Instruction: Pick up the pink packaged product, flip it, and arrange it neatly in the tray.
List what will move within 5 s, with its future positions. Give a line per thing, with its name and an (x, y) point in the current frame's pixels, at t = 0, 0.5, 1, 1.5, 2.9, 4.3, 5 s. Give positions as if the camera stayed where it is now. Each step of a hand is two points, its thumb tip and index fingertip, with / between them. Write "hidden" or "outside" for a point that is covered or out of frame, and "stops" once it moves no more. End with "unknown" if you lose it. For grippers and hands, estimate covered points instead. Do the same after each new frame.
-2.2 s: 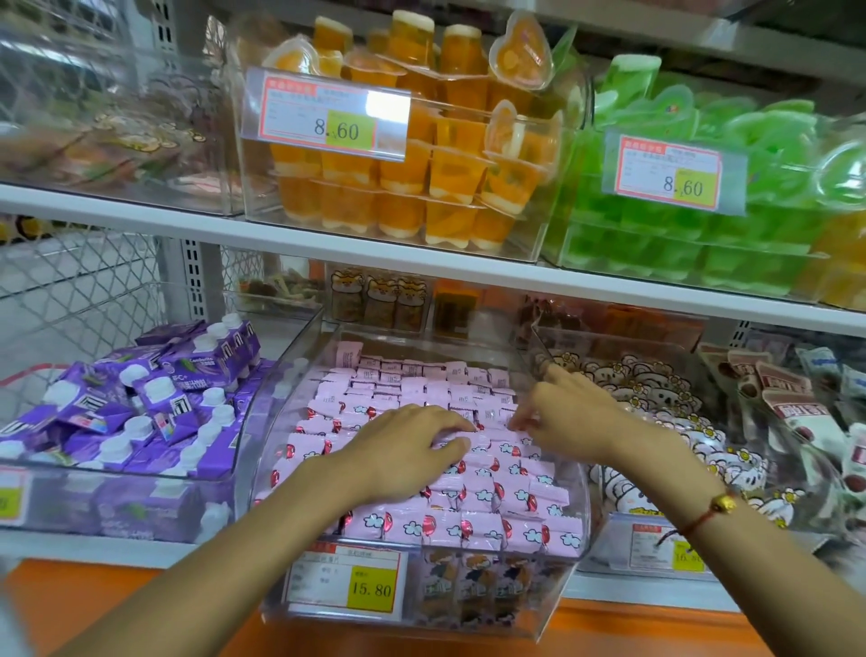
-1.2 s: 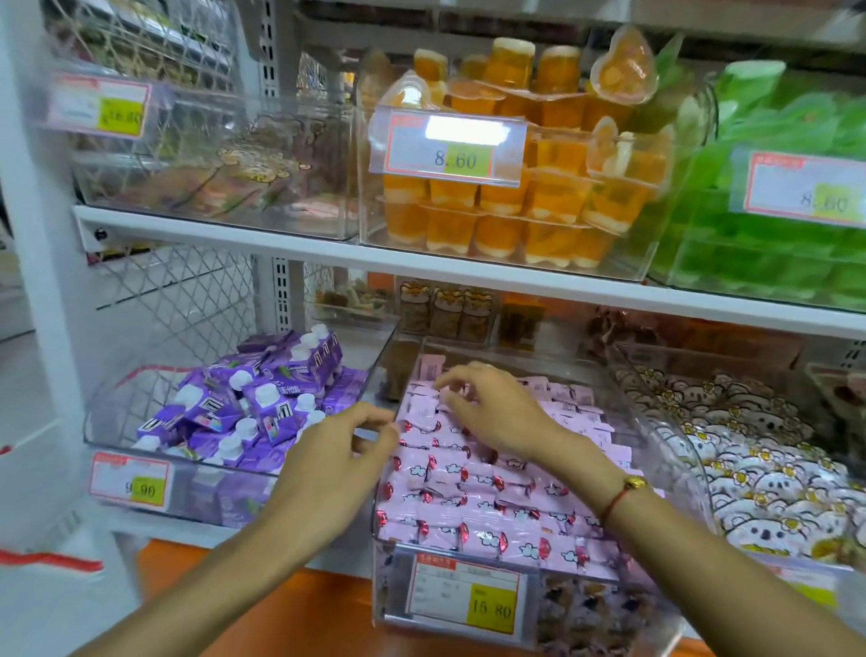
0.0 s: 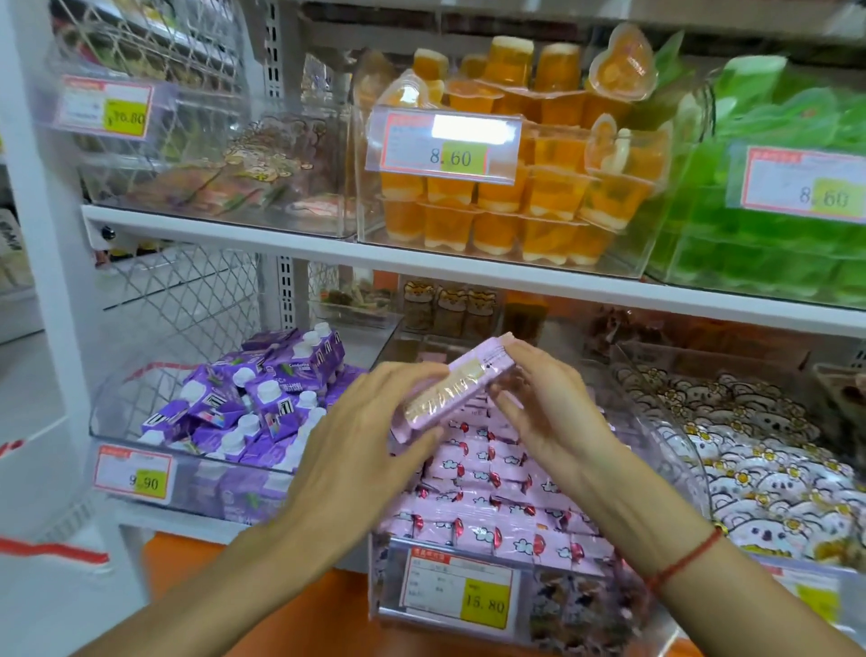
pink snack packet: (453, 389) (445, 393) (464, 354) hidden hidden hidden hidden
pink snack packet: hidden hidden hidden hidden hidden (422, 394) (493, 370)
left hand: (446, 437)/(453, 372) (409, 344)/(440, 392) (405, 417)/(404, 390) (403, 421)/(407, 393) (403, 420)/(409, 394) (425, 371)/(435, 389) (395, 415)/(401, 404)
right hand: (501, 340)/(485, 344) (437, 403)/(425, 352) (467, 345)/(496, 329) (424, 408)/(424, 412) (441, 405)/(459, 414) (424, 417)/(417, 358) (489, 371)/(501, 363)

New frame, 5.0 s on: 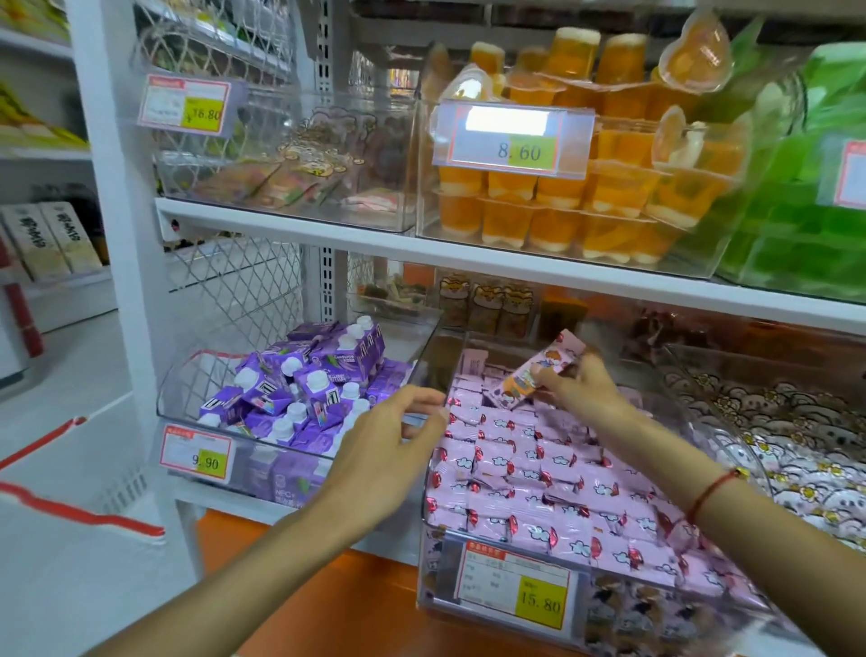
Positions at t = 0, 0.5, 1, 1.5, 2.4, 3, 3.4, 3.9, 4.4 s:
pink snack packet: hidden hidden hidden hidden (526, 365) (539, 359) (519, 358) (567, 381) (517, 402)
left hand: (444, 410)/(451, 399) (446, 411)/(453, 401) (468, 398)/(471, 362) (520, 408)/(513, 408) (512, 323)/(515, 328) (522, 341)/(533, 333) (499, 319)/(497, 354) (447, 402)/(452, 386) (447, 403)/(453, 390)
right hand: (532, 371)/(544, 363) (500, 396)/(490, 380) (539, 425)/(531, 388) (546, 430)/(532, 412) (531, 379)/(538, 358) (549, 369)/(526, 388) (574, 335)/(537, 343) (572, 365)/(592, 359) (505, 402)/(512, 391)

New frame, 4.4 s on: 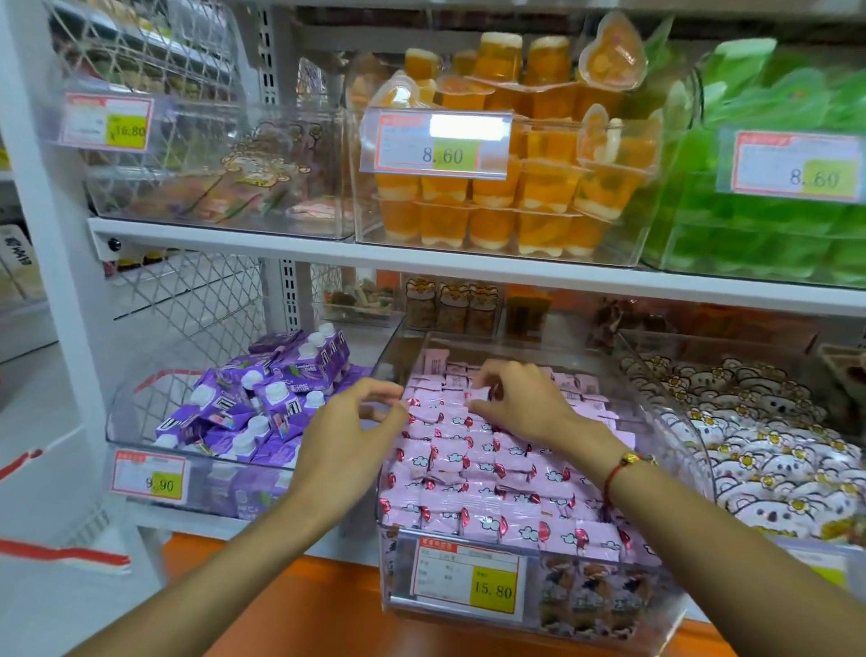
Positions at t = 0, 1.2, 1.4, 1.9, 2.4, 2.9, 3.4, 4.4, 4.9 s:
pink snack packet: hidden (504, 398) (502, 368) (518, 359) (514, 354) (542, 381) hidden hidden hidden
pink snack packet: hidden hidden hidden hidden hidden hidden hidden (528, 407) (549, 370)
left hand: (403, 403)/(408, 389) (505, 383)/(503, 386) (499, 321)/(493, 327) (469, 325)/(482, 333) (480, 335)/(481, 342) (471, 410)/(489, 404) (473, 392)/(497, 374) (513, 427)/(527, 421) (534, 399)/(522, 332)
right hand: (466, 397)/(473, 386) (521, 420)/(521, 415) (523, 418)/(521, 412) (515, 378)/(520, 359) (558, 340)/(539, 344) (544, 373)/(565, 361) (515, 405)/(495, 386) (530, 390)/(524, 397) (601, 334)/(592, 338)

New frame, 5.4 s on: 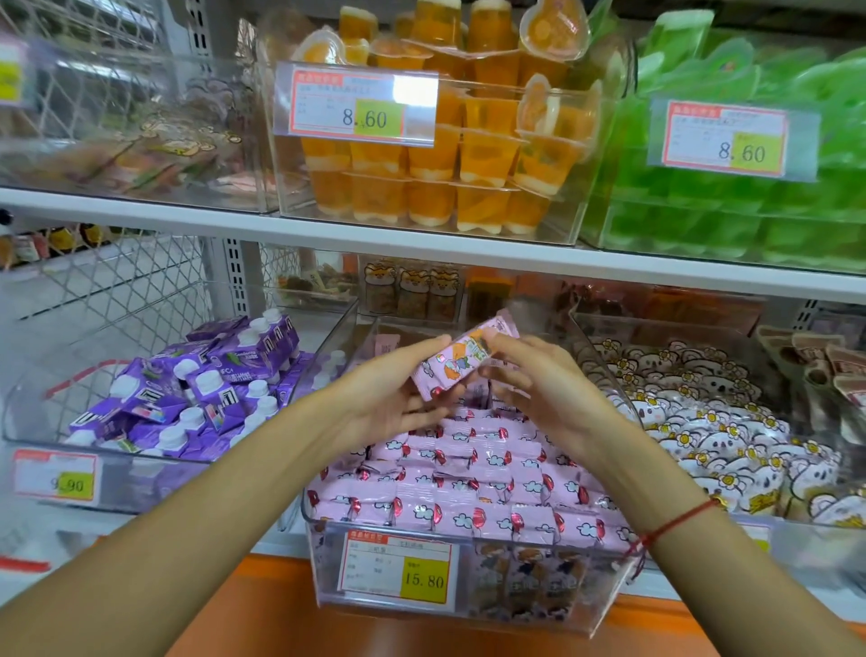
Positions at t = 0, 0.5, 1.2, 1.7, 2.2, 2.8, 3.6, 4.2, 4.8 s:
pink snack packet: (464, 356) (466, 344) (486, 371) hidden hidden hidden hidden hidden hidden
pink snack packet: hidden hidden hidden hidden hidden (523, 350) (487, 353) (514, 330) (505, 363)
left hand: (452, 342)/(468, 364) (463, 339)/(457, 308) (442, 397)/(449, 382) (460, 395)/(476, 383) (485, 422)/(498, 402) (490, 369)/(475, 343) (459, 299)/(476, 363) (456, 404)/(462, 394) (456, 404)/(462, 391)
right hand: (481, 331)/(474, 338) (469, 356)/(486, 295) (478, 370)/(481, 344) (513, 392)/(474, 380) (496, 403)/(497, 396) (564, 306)/(554, 312) (479, 368)/(478, 333) (499, 345)/(523, 314) (495, 371)/(510, 337)

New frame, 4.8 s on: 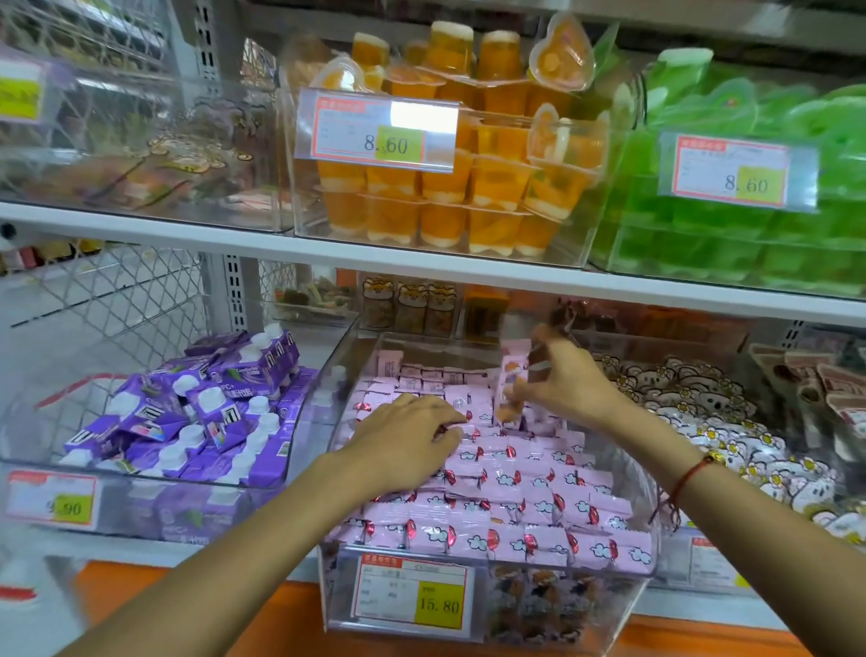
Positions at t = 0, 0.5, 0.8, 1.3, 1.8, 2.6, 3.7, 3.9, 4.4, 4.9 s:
pink snack packet: hidden hidden hidden hidden (568, 356) (519, 395) (531, 392) (531, 395) hidden hidden
left hand: (463, 422)/(468, 409) (484, 410)/(493, 382) (523, 428)/(522, 420) (531, 431)/(539, 432) (520, 414)/(531, 413) (520, 368)/(519, 386) (503, 415)/(510, 403) (503, 418)/(508, 403) (521, 404)/(541, 392) (550, 396)/(554, 394)
right hand: (502, 389)/(516, 355) (540, 383)/(517, 369) (529, 408)/(520, 401) (529, 404)/(532, 409) (618, 326)/(610, 321) (540, 386)/(519, 329) (529, 391)/(514, 356) (531, 377)/(532, 358) (575, 393)/(551, 378) (616, 454)/(609, 434)

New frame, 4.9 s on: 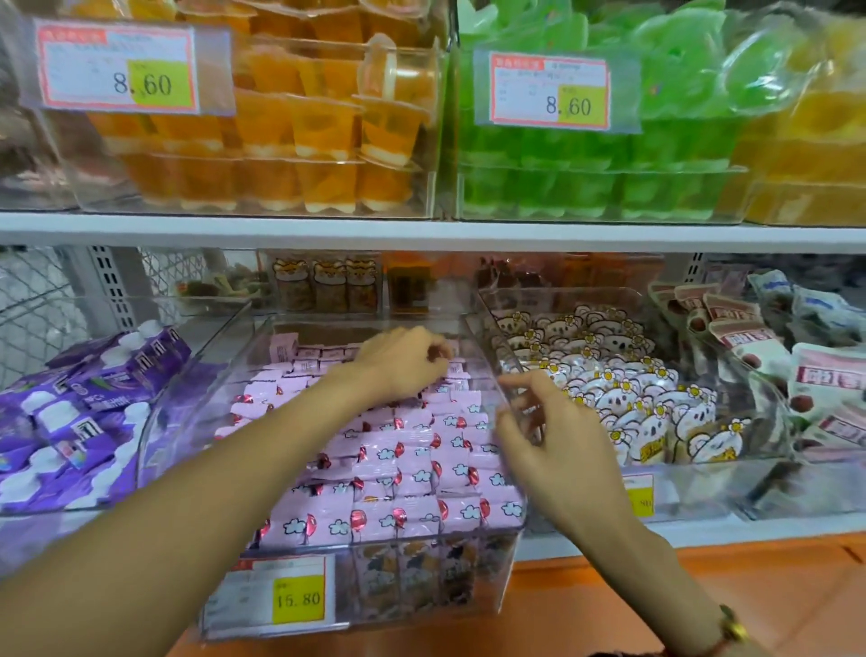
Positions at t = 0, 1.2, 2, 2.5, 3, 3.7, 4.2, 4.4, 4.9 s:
pink snack packet: hidden (455, 321) (483, 323) (459, 377) hidden hidden hidden hidden hidden
left hand: (449, 359)/(456, 356) (399, 309)/(422, 337) (420, 384)/(430, 363) (420, 383)/(429, 347) (451, 384)/(465, 378) (192, 409)/(194, 367) (196, 414)/(209, 379) stops
right hand: (496, 409)/(489, 390) (453, 334)/(460, 329) (476, 318)/(508, 297) (455, 362)/(457, 371) (502, 369)/(492, 373) (353, 376)/(349, 358) (274, 391)/(299, 419) (266, 381)/(282, 368) (257, 365)/(281, 367)

